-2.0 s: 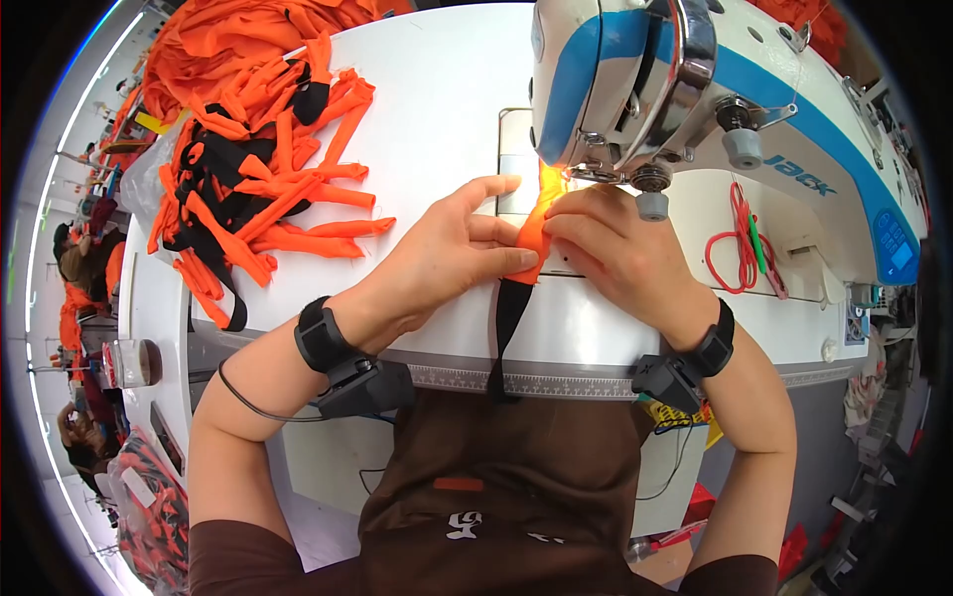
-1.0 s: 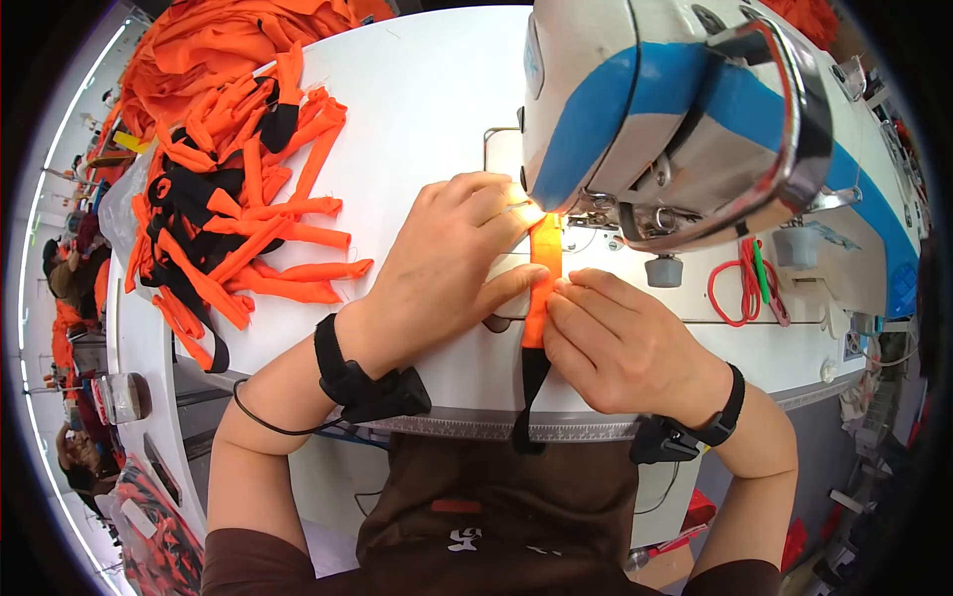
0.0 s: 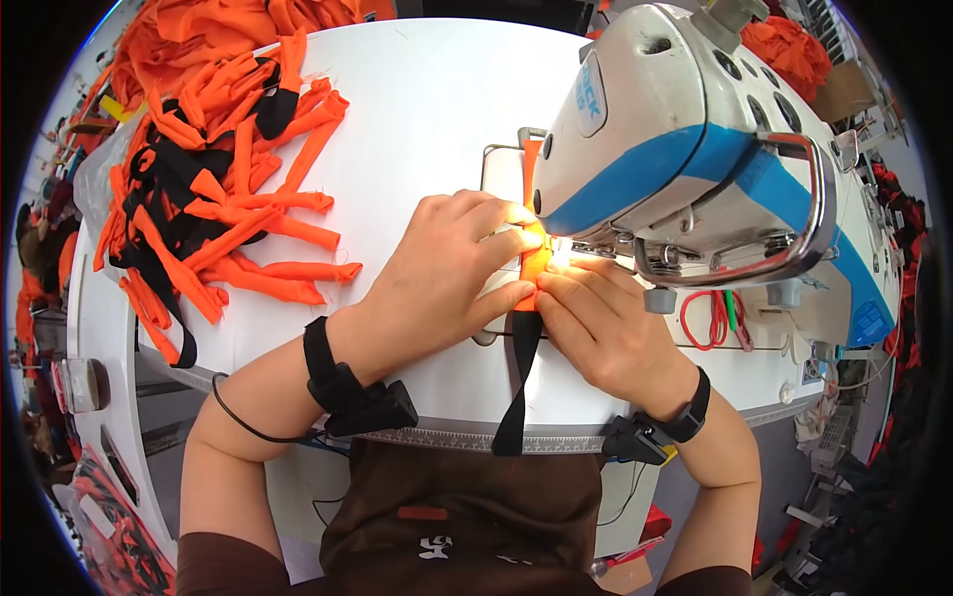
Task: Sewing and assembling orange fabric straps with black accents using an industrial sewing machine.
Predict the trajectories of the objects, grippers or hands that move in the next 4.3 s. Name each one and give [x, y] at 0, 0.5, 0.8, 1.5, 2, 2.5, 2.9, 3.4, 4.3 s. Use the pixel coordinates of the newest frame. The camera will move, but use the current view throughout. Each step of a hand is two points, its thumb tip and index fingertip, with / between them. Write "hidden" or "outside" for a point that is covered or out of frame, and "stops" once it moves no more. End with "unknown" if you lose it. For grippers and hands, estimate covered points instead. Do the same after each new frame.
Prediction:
orange strap with black middle section: [526, 328] [525, 318] [531, 311] [519, 311] [525, 326] [513, 343] [520, 332] [526, 324] [523, 321]
left hand: [524, 291]/[529, 241] [522, 275]/[515, 237] [522, 273]/[506, 244] [518, 270]/[515, 235] [511, 281]/[519, 242] [488, 313]/[512, 283] [497, 305]/[529, 270] [511, 305]/[527, 260] [511, 301]/[522, 256]
right hand: [558, 322]/[550, 298] [560, 308]/[550, 289] [566, 300]/[553, 280] [557, 284]/[560, 268] [548, 297]/[542, 277] [549, 330]/[546, 306] [546, 332]/[536, 282] [562, 308]/[546, 271] [572, 305]/[557, 279]

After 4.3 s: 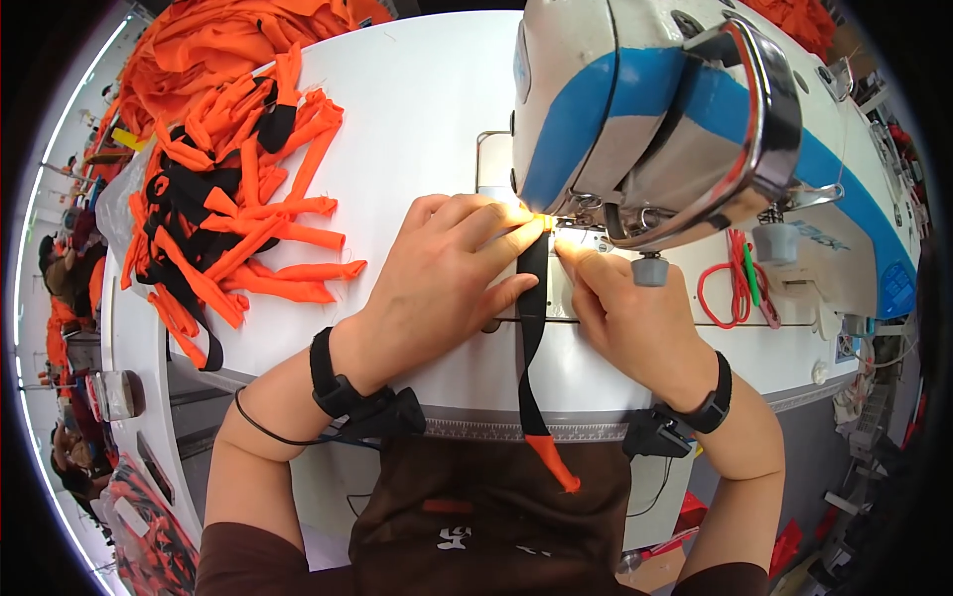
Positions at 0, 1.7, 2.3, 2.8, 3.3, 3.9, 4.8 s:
orange strap with black middle section: [532, 305] [557, 237] [559, 238] [558, 234] [555, 225] [555, 224] [542, 262]
left hand: [518, 286]/[524, 239] [493, 289]/[537, 253] [489, 290]/[534, 257] [494, 284]/[538, 252] [505, 277]/[532, 247] [511, 272]/[523, 242] [521, 294]/[540, 265]
right hand: [583, 286]/[565, 260] [592, 274]/[572, 240] [587, 280]/[571, 241] [583, 288]/[576, 245] [579, 280]/[583, 247] [578, 279]/[587, 257] [591, 327]/[565, 275]

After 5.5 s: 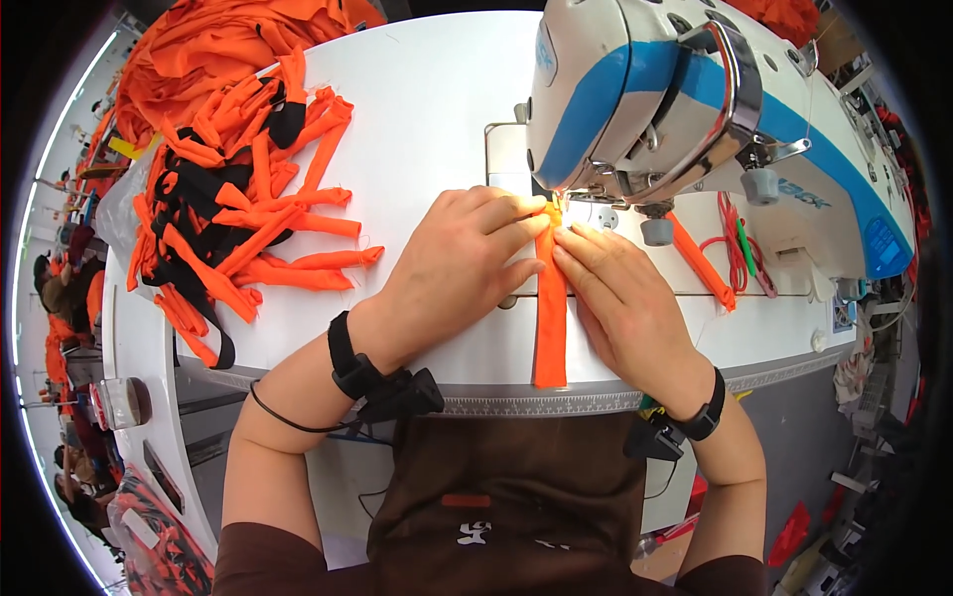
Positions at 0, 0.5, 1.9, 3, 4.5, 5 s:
orange strap with black middle section: [548, 238] [544, 235] [545, 219] [538, 194] [536, 191] [535, 182]
left hand: [531, 267]/[547, 222] [535, 275]/[539, 221] [538, 283]/[547, 233] [534, 278]/[548, 230] [518, 290]/[550, 251] [520, 282]/[551, 239]
right hand: [586, 296]/[562, 248] [580, 305]/[554, 260] [582, 301]/[557, 256] [575, 302]/[557, 259] [583, 305]/[563, 268] [600, 288]/[575, 249]

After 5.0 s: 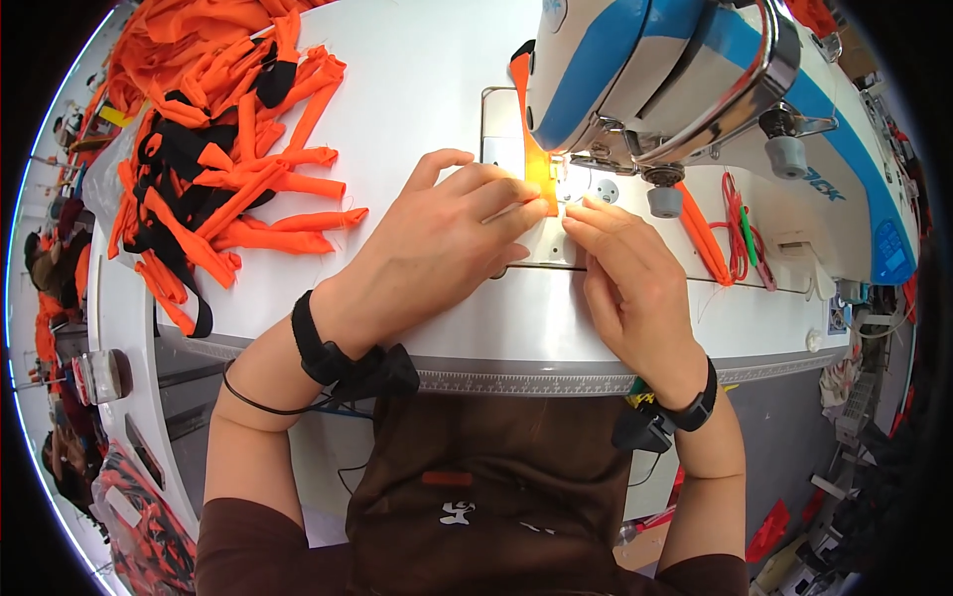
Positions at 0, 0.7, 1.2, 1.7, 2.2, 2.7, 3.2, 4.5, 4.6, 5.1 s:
orange strap with black middle section: [533, 149] [530, 138] [522, 112] [517, 90] [512, 69] [666, 161] [621, 214] [564, 190] [564, 188] [569, 183]
left hand: [512, 252]/[547, 209] [511, 227]/[541, 191] [507, 208]/[538, 177] [508, 208]/[536, 174] [505, 207]/[534, 170] [502, 202]/[528, 164] [558, 250]/[555, 239] [491, 225]/[535, 206] [494, 223]/[540, 200] [489, 225]/[546, 195]
right hand: [596, 264]/[572, 221] [594, 262]/[572, 224] [595, 264]/[573, 225] [594, 264]/[572, 225] [586, 260]/[569, 226] [620, 227]/[613, 196] [606, 303]/[616, 297] [588, 250]/[565, 212] [589, 243]/[565, 207] [598, 233]/[563, 196]

